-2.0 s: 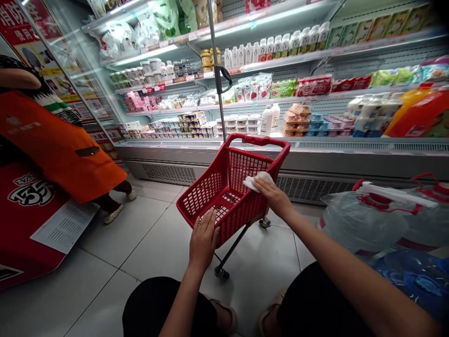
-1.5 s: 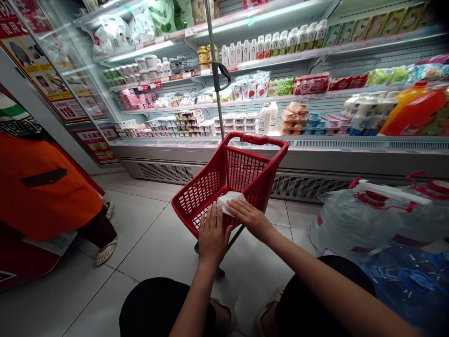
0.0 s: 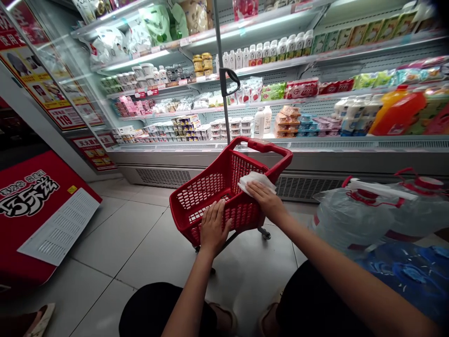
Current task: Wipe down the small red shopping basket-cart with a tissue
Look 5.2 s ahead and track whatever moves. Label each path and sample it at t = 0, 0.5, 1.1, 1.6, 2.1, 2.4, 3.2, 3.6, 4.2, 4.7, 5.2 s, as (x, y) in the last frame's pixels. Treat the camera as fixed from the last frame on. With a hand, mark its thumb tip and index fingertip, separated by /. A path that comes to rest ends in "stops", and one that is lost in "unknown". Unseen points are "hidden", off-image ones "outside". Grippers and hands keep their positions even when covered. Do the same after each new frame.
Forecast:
white tissue: (255, 183) (273, 169) (267, 177) (250, 191) (257, 185) (241, 202) (265, 167) (242, 196) (256, 186) (261, 177) (238, 206)
left hand: (229, 218)/(225, 201) (229, 221)/(225, 203) (237, 221)/(231, 202) (233, 222)/(231, 201) (236, 223)/(235, 202) (234, 224)/(232, 203) (234, 222)/(233, 201) (231, 225)/(232, 205) (233, 226)/(233, 205) (218, 223)/(221, 205) (232, 227)/(224, 205)
right hand: (259, 195)/(245, 186) (276, 190)/(271, 170) (257, 196)/(264, 176) (242, 213)/(246, 191) (250, 206)/(254, 186) (238, 225)/(235, 208) (269, 178)/(259, 170) (249, 202)/(237, 197) (256, 200)/(243, 190) (268, 184)/(256, 176) (240, 217)/(227, 209)

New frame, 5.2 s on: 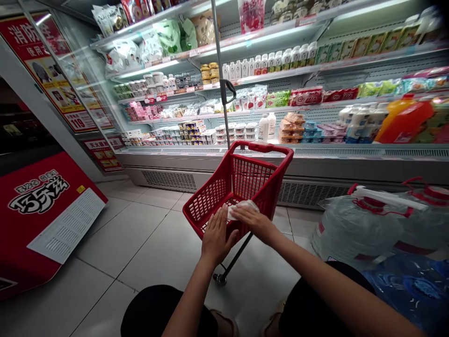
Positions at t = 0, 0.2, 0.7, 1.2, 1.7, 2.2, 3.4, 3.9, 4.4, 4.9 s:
white tissue: (242, 210) (258, 194) (246, 208) (262, 189) (250, 223) (258, 212) (264, 212) (259, 215) (256, 213) (245, 215)
left hand: (236, 230)/(229, 208) (238, 228)/(232, 207) (236, 235)/(232, 210) (240, 229)/(238, 209) (243, 230)/(237, 208) (232, 223)/(231, 208) (242, 228)/(244, 212) (236, 229)/(240, 215) (237, 223)/(241, 211) (246, 230)/(259, 216)
right hand: (244, 220)/(231, 212) (262, 203)/(249, 193) (253, 219)/(240, 208) (267, 195)/(255, 185) (248, 235)/(234, 224) (263, 209)/(252, 200) (279, 226)/(263, 215) (274, 234)/(258, 224) (270, 231)/(260, 216) (250, 240)/(238, 228)

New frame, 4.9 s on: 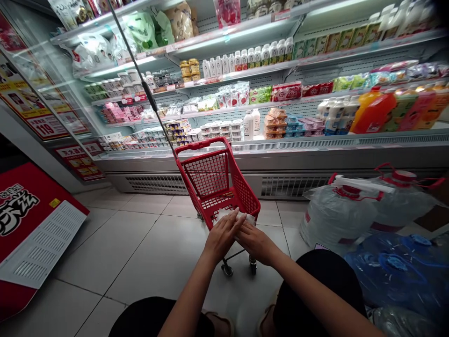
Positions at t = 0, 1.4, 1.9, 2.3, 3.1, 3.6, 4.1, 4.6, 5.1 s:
small red shopping cart: (220, 190) (213, 194) (217, 195) (217, 195) (221, 194) (224, 197) stops
white tissue: (232, 216) (222, 224) (221, 215) (212, 208) (208, 203) (207, 204) (211, 206) (207, 202) (215, 205)
left hand: (234, 231)/(245, 216) (229, 238)/(239, 223) (225, 224)/(231, 210) (214, 216)/(223, 203) (212, 210)/(219, 198) (204, 209)/(216, 198) (211, 212)/(222, 202) (212, 208)/(220, 198) (219, 214)/(227, 202)
right hand: (238, 241)/(225, 230) (239, 210)/(235, 198) (242, 209)/(240, 197) (245, 208)/(242, 196) (247, 204)/(245, 195) (251, 208)/(248, 209) (253, 209)/(249, 201) (250, 209)/(246, 199) (249, 209)/(245, 199)

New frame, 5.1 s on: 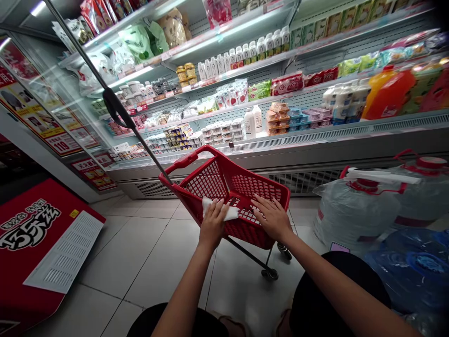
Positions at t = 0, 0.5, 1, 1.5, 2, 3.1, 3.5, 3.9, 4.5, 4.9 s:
white tissue: (219, 209) (235, 216) (226, 209) (194, 201) (225, 209) (225, 207) (219, 207) (232, 220) (216, 206) (221, 224)
left hand: (224, 219)/(231, 205) (244, 224)/(248, 208) (229, 216)/(234, 202) (199, 211)/(203, 195) (229, 217)/(235, 202) (231, 216)/(236, 200) (222, 216)/(228, 201) (239, 231)/(246, 215) (222, 214)/(226, 200) (223, 235)/(230, 217)
right hand: (255, 211)/(250, 201) (250, 203)/(249, 192) (245, 200)/(245, 189) (242, 203)/(242, 191) (245, 203)/(242, 190) (253, 207)/(251, 193) (255, 213)/(249, 200) (245, 216)/(240, 202) (247, 211)/(245, 199) (235, 222)/(230, 209)

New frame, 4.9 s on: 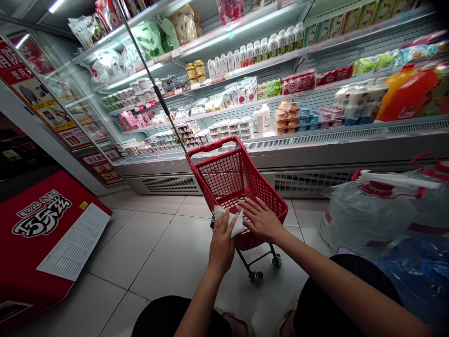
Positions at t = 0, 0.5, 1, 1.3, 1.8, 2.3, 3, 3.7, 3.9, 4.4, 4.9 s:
small red shopping cart: (234, 195) (233, 192) (234, 195) (235, 197) (242, 193) (248, 196) (252, 196) (252, 196) (252, 194) (248, 195) (245, 198)
white tissue: (228, 220) (222, 216) (220, 227) (206, 221) (228, 234) (210, 226) (216, 232) (221, 218) (219, 220) (218, 216) (200, 222)
left hand: (230, 231)/(237, 213) (226, 228)/(231, 210) (223, 239)/(233, 221) (211, 230)/(215, 216) (230, 246)/(238, 228) (214, 237)/(218, 221) (220, 248)/(222, 224) (226, 229)/(226, 209) (221, 233)/(225, 212) (222, 228)/(223, 207) (199, 231)/(201, 214)
right hand: (243, 219)/(237, 205) (243, 212)/(239, 199) (236, 229)/(230, 213) (227, 227)/(220, 211) (230, 219)/(222, 206) (222, 233)/(214, 214) (232, 250)/(226, 219) (239, 238)/(232, 210) (243, 234)/(234, 209) (242, 230)/(237, 203) (243, 231)/(236, 206)

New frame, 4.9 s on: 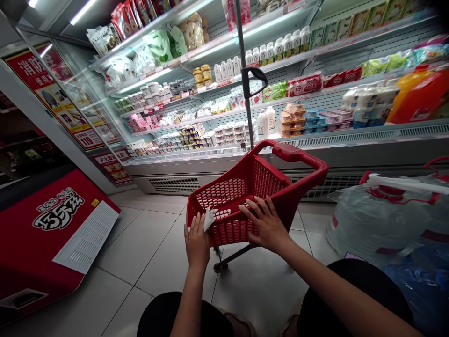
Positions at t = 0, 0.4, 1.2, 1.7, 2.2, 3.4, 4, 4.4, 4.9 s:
white tissue: (205, 221) (235, 221) (225, 220) (208, 223) (239, 212) (243, 205) (247, 209) (274, 197) (219, 218)
left hand: (204, 230)/(206, 213) (233, 230)/(240, 211) (220, 226)/(224, 208) (202, 233)/(209, 215) (236, 223)/(243, 203) (240, 217)/(245, 196) (242, 222)/(251, 201) (270, 208)/(279, 189) (215, 230)/(224, 211)
right hand: (246, 231)/(240, 206) (250, 232)/(243, 206) (249, 226)/(243, 201) (250, 223)/(244, 199) (250, 225)/(247, 200) (277, 204)/(278, 183) (282, 207)/(280, 183) (282, 206)/(279, 180) (286, 206)/(279, 183)

